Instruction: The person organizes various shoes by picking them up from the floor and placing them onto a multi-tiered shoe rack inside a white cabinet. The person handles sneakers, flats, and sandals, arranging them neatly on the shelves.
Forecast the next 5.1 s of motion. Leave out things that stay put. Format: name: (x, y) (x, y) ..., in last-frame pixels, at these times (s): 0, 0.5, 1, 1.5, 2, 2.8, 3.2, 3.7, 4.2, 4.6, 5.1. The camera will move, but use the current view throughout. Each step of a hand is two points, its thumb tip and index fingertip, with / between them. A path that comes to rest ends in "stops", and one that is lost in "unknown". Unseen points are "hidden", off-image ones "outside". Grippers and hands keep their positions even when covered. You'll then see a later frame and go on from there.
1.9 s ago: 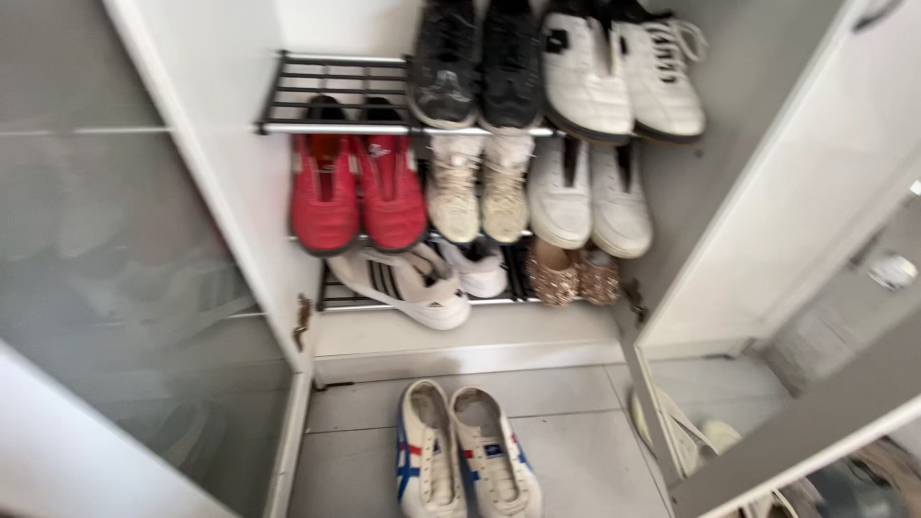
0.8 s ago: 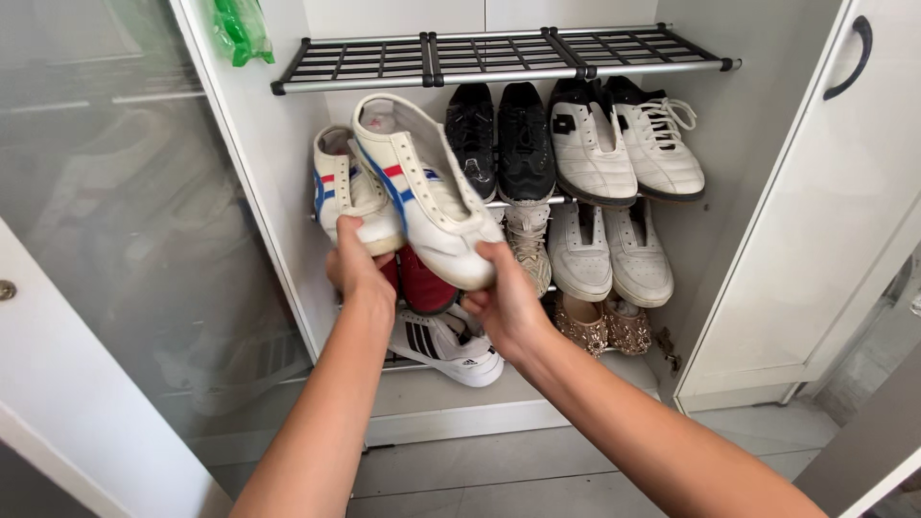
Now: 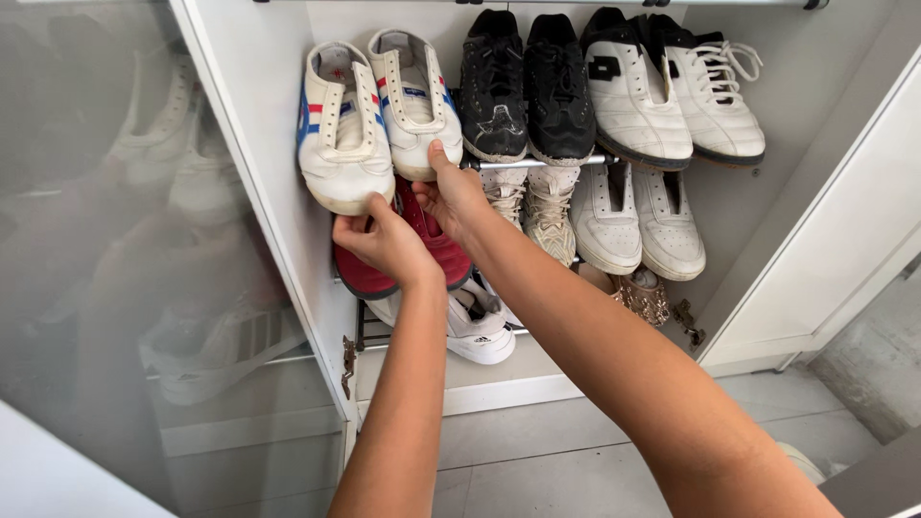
white sneaker with blue and red stripes: (343, 129) (342, 114) hidden hidden hidden hidden hidden hidden hidden (393, 148) (393, 148)
white sneaker with blue and red stripes: (414, 104) (425, 128) stops
teal soccer shoe: hidden hidden hidden outside outside outside outside outside outside outside (572, 474)
teal soccer shoe: hidden hidden outside outside outside outside (567, 474) outside outside (544, 508) (615, 430)
left hand: (368, 192)/(353, 200) (344, 160)/(333, 178) (669, 399)/(669, 384) outside outside outside outside (539, 511)/(556, 495) outside outside (551, 406)/(562, 407)
right hand: (435, 142)/(423, 168) (419, 198)/(438, 172) (703, 457)/(675, 410) outside outside outside outside outside (609, 498)/(611, 468) (599, 470)/(605, 470) (654, 441)/(614, 451)

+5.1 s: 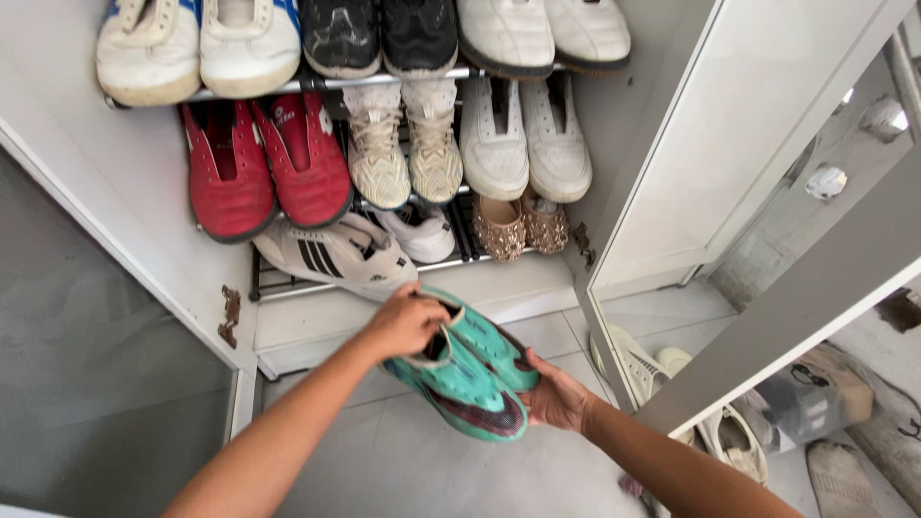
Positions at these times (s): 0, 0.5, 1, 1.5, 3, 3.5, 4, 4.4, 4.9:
teal soccer shoe: (460, 388) (475, 360) (500, 310) outside hidden outside outside outside outside
teal soccer shoe: (486, 342) (499, 309) (520, 248) outside outside outside outside outside outside
left hand: (436, 328)/(447, 329) (462, 292)/(476, 293) (490, 259)/(490, 231) (650, 68)/(503, 122) unknown
right hand: (530, 350)/(502, 364) (533, 340)/(505, 353) (555, 316)/(549, 314) (719, 133)/(688, 141) outside outside outside outside unknown

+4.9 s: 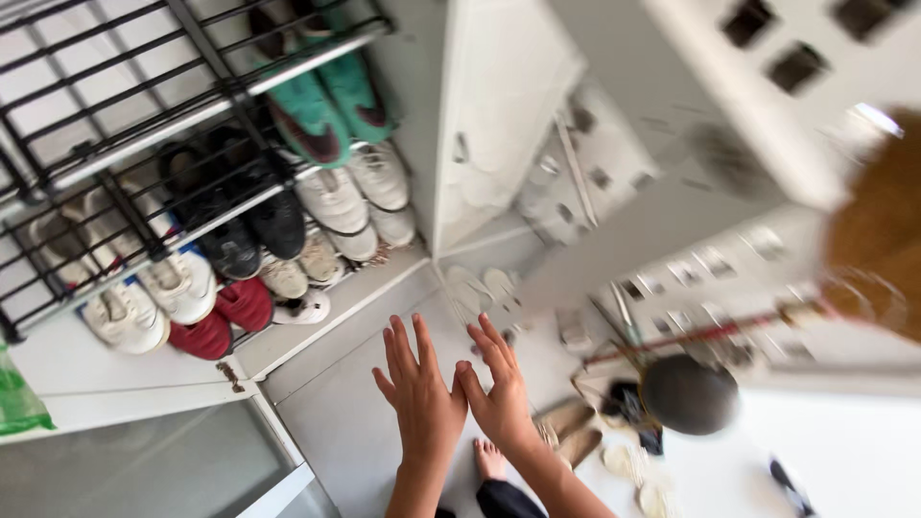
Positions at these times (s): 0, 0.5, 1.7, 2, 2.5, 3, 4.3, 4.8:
left hand: (461, 371)/(418, 321) outside outside outside outside outside outside outside
right hand: (464, 366)/(473, 328) outside outside outside outside outside outside outside

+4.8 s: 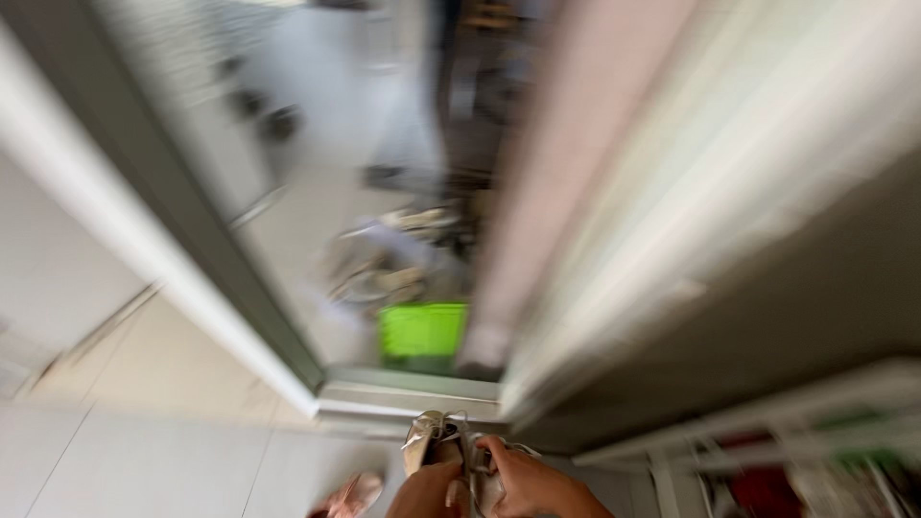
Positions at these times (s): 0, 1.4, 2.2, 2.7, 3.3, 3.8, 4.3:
beige lace-up sneaker: (427, 446) outside outside outside outside outside outside
beige lace-up sneaker: (489, 468) outside outside outside outside outside outside
left hand: (458, 489)/(455, 473) outside outside outside outside outside outside
right hand: (494, 502)/(479, 447) outside outside outside outside outside outside

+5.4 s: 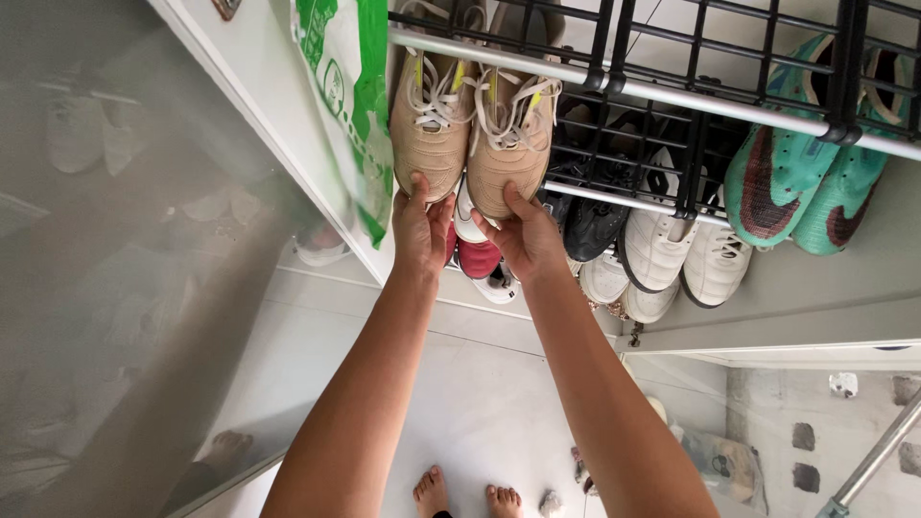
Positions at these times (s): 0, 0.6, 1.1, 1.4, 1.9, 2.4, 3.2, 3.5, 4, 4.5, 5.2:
left hand: (418, 175)/(420, 171) (421, 170)/(427, 169) (568, 470)/(552, 450) outside outside outside outside outside outside outside unknown
right hand: (514, 184)/(506, 177) (520, 175)/(501, 185) (585, 495)/(570, 482) outside outside outside outside outside outside outside unknown

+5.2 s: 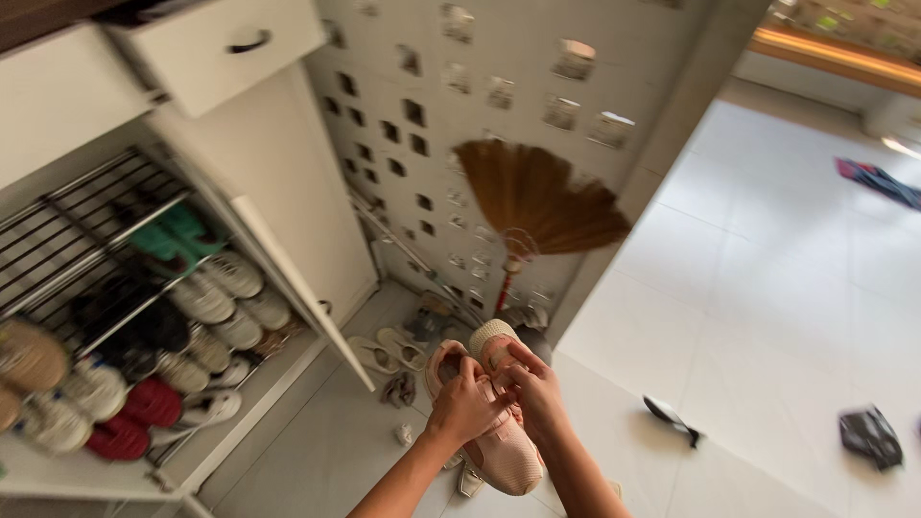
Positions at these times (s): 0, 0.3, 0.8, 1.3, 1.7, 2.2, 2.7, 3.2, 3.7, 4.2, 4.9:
pink sneaker: (482, 424) (344, 445) (125, 466) (100, 427) (69, 385) (68, 368) (59, 337) (53, 330) (73, 296) stops
pink sneaker: (501, 367) (370, 389) (186, 411) (163, 344) (135, 300) (127, 269) stops
left hand: (509, 396)/(481, 377) (379, 383)/(347, 377) (116, 376)/(111, 379) (121, 389)/(96, 382) (103, 372)/(93, 374) (93, 355)/(83, 361) (82, 324)/(71, 327) (88, 319)/(52, 309) (131, 388)/(119, 386) (133, 401)/(119, 398) (254, 415)/(254, 423)
right hand: (508, 372)/(508, 347) (373, 376)/(369, 339) (243, 416)/(268, 374) (218, 368)/(220, 373) (172, 319)/(174, 321) (155, 287)/(160, 296) (158, 318)/(159, 341) (143, 358)/(138, 363) (117, 333)/(114, 337) (170, 350)/(167, 354) (424, 363)/(421, 363)

